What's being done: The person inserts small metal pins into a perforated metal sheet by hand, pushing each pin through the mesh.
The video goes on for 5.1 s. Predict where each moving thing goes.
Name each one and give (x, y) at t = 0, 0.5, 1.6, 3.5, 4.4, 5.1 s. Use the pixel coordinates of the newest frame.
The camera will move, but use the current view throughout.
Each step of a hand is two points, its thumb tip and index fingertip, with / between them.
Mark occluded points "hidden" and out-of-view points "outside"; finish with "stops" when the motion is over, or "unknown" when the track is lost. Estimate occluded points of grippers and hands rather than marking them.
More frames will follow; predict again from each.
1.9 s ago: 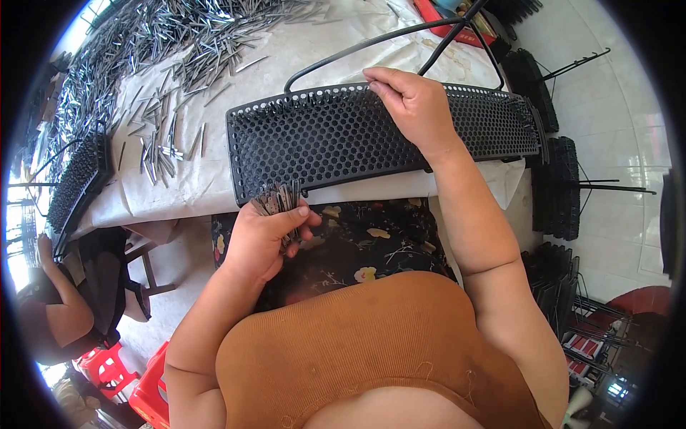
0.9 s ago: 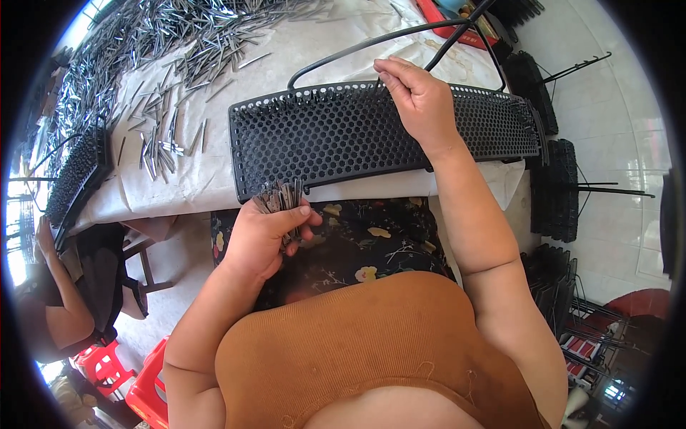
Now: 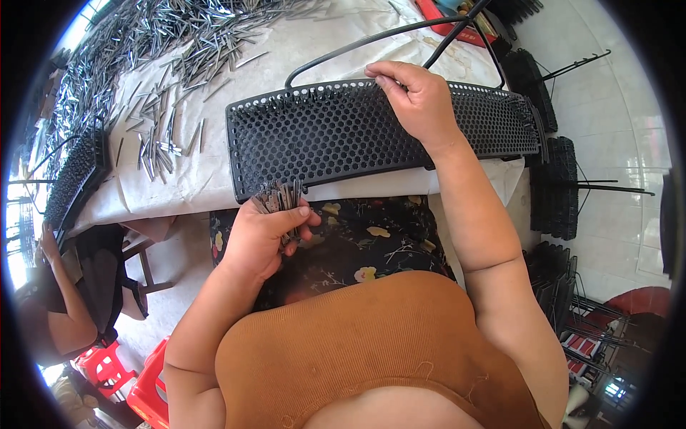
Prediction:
bundle of metal pins: (279, 199) (275, 201) (228, 210) (226, 211) hidden (227, 209)
left hand: (303, 207)/(305, 205) (300, 208)/(303, 205) (253, 217)/(254, 206) (251, 214)/(251, 207) unknown
right hand: (381, 76)/(372, 69) (373, 88)/(370, 76) (257, 105)/(259, 95) (254, 109)/(244, 103) (245, 112)/(231, 105) (256, 114)/(244, 104)

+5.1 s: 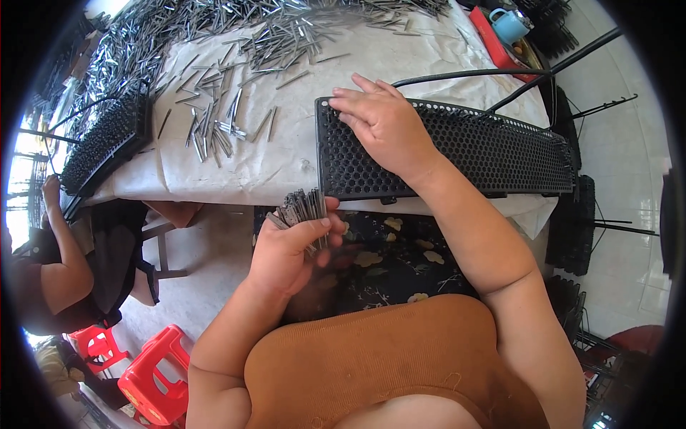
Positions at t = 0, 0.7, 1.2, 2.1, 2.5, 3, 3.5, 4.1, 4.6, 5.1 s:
bundle of metal pins: (302, 209) (329, 201) (329, 203) (330, 204) (332, 209) (312, 214) stops
thin metal pin: hidden hidden (359, 193) (353, 193) (357, 199) (384, 121) (364, 114) hidden hidden hidden
left hand: (330, 219)/(330, 207) (352, 210)/(354, 201) (354, 210)/(356, 203) (353, 216)/(357, 207) (354, 218)/(357, 211) (340, 222)/(341, 216) (340, 223)/(339, 216) (337, 226)/(336, 219) (344, 229)/(350, 215) (345, 219)/(348, 213)
right hand: (344, 115)/(333, 103) (359, 191)/(351, 183) (366, 181)/(357, 162) (360, 187)/(353, 171) (357, 194)/(350, 175) (396, 112)/(397, 108) (379, 114)/(376, 112) (365, 116)/(360, 106) (352, 211)/(342, 195) (348, 211)/(339, 198)

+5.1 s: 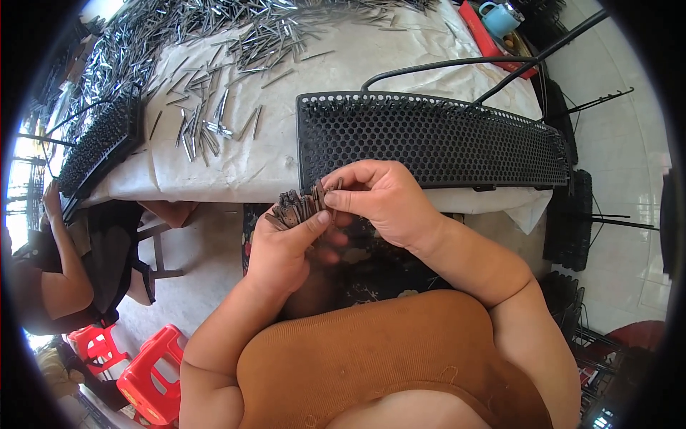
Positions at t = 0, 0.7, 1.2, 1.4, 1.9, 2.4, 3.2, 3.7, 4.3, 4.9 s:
bundle of metal pins: (297, 209) (290, 211) (295, 209) (296, 209) (296, 208) (296, 208) (309, 209) (311, 209) (317, 210) (320, 210)
few thin metal pins: (333, 189) (342, 186) (392, 102) (376, 98) (364, 100) hidden hidden hidden hidden hidden
few thin metal pins: hidden hidden hidden hidden hidden hidden hidden hidden (348, 195) (408, 97)
left hand: (327, 212)/(331, 206) (321, 213)/(322, 204) (322, 213)/(321, 205) (323, 213)/(320, 206) (323, 212)/(320, 205) (324, 213)/(321, 205) (335, 216)/(338, 210) (332, 212)/(338, 206) (349, 213)/(353, 204) (344, 215)/(348, 211)
right hand: (330, 203)/(321, 191) (331, 199)/(324, 185) (387, 103)/(389, 90) (383, 99)/(381, 88) (369, 102)/(367, 91) (366, 112)/(368, 98) (400, 102)/(399, 97) (385, 103)/(382, 89) (349, 200)/(346, 192) (411, 98)/(412, 89)

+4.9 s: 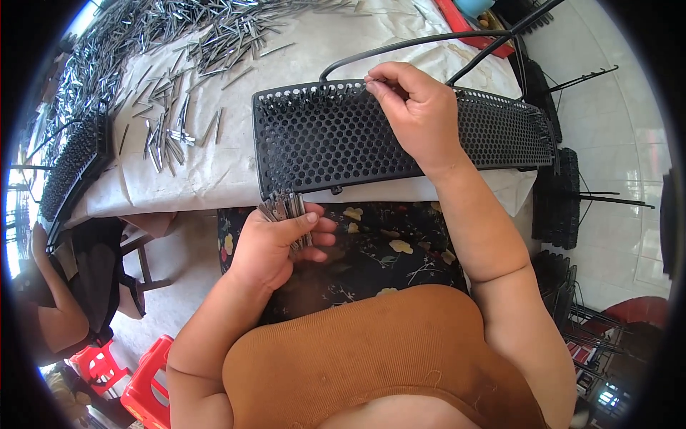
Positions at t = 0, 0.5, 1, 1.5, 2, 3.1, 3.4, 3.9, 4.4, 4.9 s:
few thin metal pins: hidden hidden hidden hidden hidden (329, 189) (400, 86) stops
right hand: (373, 84)/(373, 74) (374, 84)/(369, 70) (371, 87)/(366, 66) (383, 77)/(381, 60) (369, 94)/(362, 79) (325, 190)/(318, 168) (391, 87)/(398, 75) stops

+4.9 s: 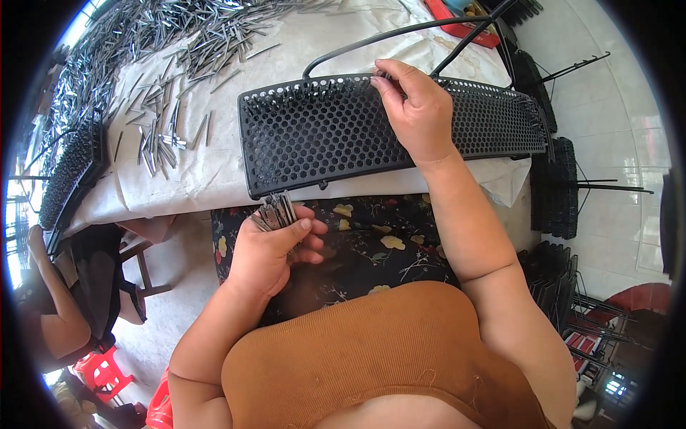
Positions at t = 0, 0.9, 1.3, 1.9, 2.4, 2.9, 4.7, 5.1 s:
bundle of metal pins: (276, 212) (276, 213) (277, 213) (277, 214) (278, 213) (277, 213) (330, 197) (344, 188)
thin metal pin: hidden hidden hidden hidden hidden hidden (364, 181) (410, 77)
right hand: (375, 80)/(379, 65) (389, 76)/(389, 65) (387, 80)/(384, 70) (379, 83)/(372, 71) (383, 77)/(377, 65) (392, 78)/(387, 64) (368, 181)/(365, 176) (412, 75)/(418, 68)

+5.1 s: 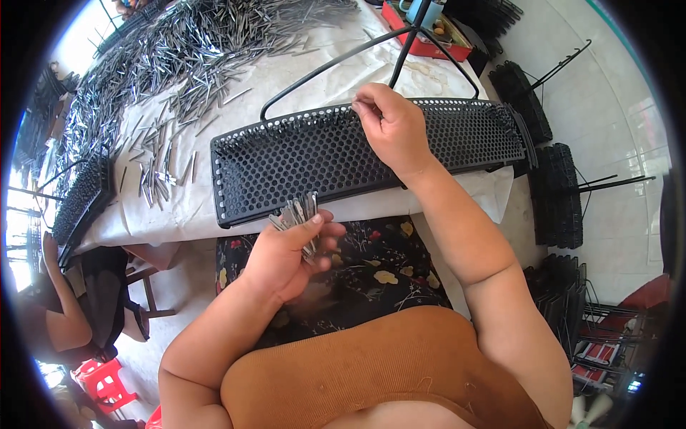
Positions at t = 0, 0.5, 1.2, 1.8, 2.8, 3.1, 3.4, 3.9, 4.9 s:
bundle of metal pins: (299, 216) (283, 217) (231, 233) (235, 231) (237, 231) (234, 232) (233, 230) (229, 231) (236, 231)
thin metal pin: (356, 105) (302, 117) (228, 142) (219, 145) hidden hidden hidden hidden hidden
left hand: (320, 218)/(327, 216) (301, 219)/(314, 213) (247, 231)/(259, 228) (252, 232)/(263, 227) (255, 234)/(263, 227) (252, 235)/(260, 228) (251, 233)/(260, 227) (246, 233)/(258, 226) (249, 234)/(263, 223)
right hand: (358, 103)/(361, 95) (337, 132)/(337, 121) (228, 141)/(234, 124) (218, 142)/(222, 128) (216, 157)/(206, 149) (219, 159)/(205, 155) (222, 159)/(206, 155) (232, 188)/(231, 177) (228, 150)/(227, 143)

